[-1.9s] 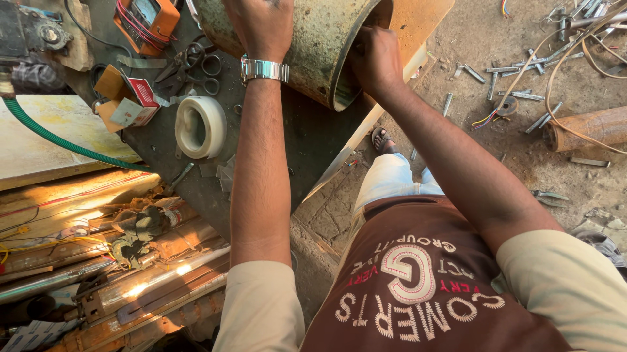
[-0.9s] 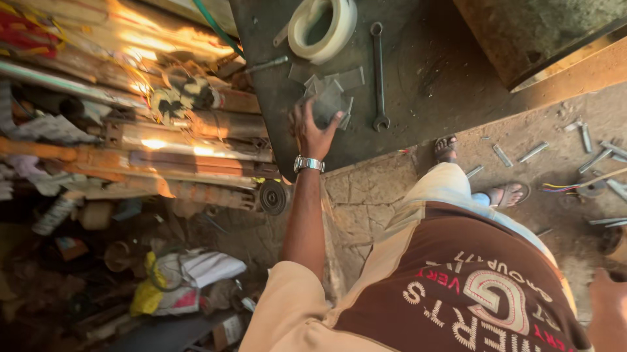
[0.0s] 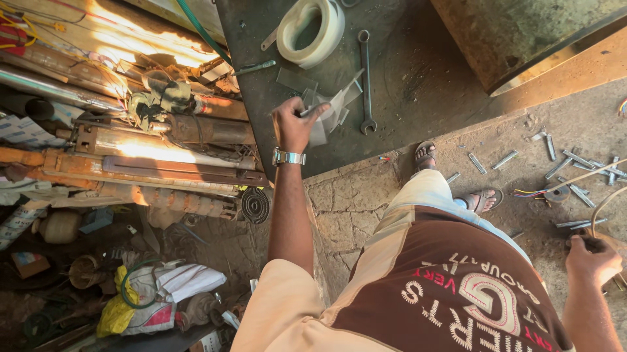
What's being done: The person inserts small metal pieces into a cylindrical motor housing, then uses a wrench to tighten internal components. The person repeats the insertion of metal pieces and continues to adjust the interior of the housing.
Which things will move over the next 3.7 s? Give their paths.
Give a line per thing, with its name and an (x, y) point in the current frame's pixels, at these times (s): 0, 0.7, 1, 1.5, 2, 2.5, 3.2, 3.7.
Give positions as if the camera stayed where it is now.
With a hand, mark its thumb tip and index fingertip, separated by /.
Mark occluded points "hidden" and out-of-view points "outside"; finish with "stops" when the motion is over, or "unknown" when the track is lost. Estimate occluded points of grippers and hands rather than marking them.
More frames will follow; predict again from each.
translucent plastic strip: (318, 115) (327, 99) (331, 114) (465, 147) (518, 169) (517, 165) hidden hidden
translucent plastic strip: (343, 98) (344, 92) (359, 110) (359, 110) (359, 110) (359, 110) hidden hidden
left hand: (328, 106)/(301, 119) (339, 86)/(319, 98) (332, 79)/(314, 99) (451, 135)/(444, 121) (499, 155)/(504, 147) (496, 139)/(500, 137) outside outside
right hand: (574, 223)/(575, 229) (575, 219)/(577, 224) (577, 224)/(581, 228) (506, 187)/(527, 149) (506, 184)/(525, 137) (504, 170)/(517, 145) (531, 54)/(552, 32) (531, 64)/(545, 35)

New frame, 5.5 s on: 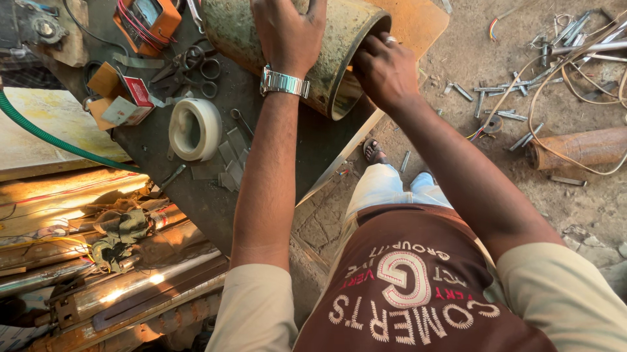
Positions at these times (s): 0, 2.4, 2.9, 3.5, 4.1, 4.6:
right hand: (355, 66)/(357, 62) (348, 61)/(349, 51) (346, 60)/(347, 52) (381, 82)/(379, 70) (484, 142)/(485, 139) (481, 139)/(480, 135)

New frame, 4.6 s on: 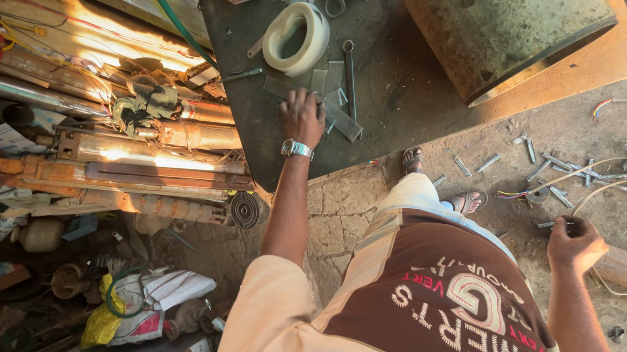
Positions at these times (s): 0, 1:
translucent plastic strip: (342, 120) (463, 157)
left hand: (323, 107)/(317, 102) (451, 152)/(462, 142)
right hand: (562, 213)/(562, 208) (471, 172)/(478, 155)

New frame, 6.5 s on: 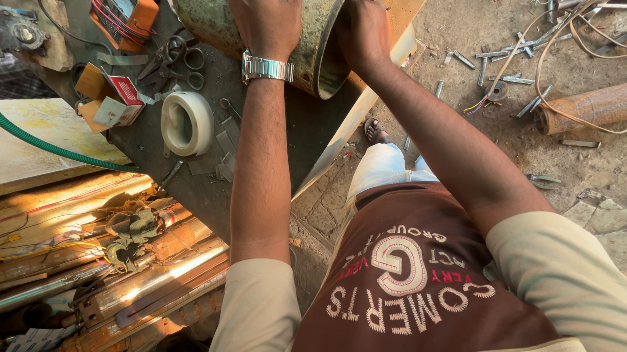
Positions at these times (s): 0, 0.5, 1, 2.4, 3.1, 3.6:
translucent plastic strip: hidden hidden hidden (197, 161) (332, 137) (355, 124)
right hand: (344, 14)/(342, 4) (480, 59)/(472, 46) unknown

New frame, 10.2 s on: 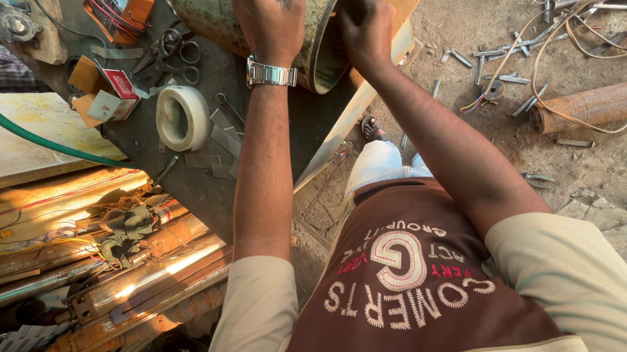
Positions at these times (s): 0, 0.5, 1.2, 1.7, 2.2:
right hand: (341, 3)/outside (335, 13)/(333, 2) (426, 59)/(423, 45) (504, 146)/(511, 146) (486, 117)/(496, 112)

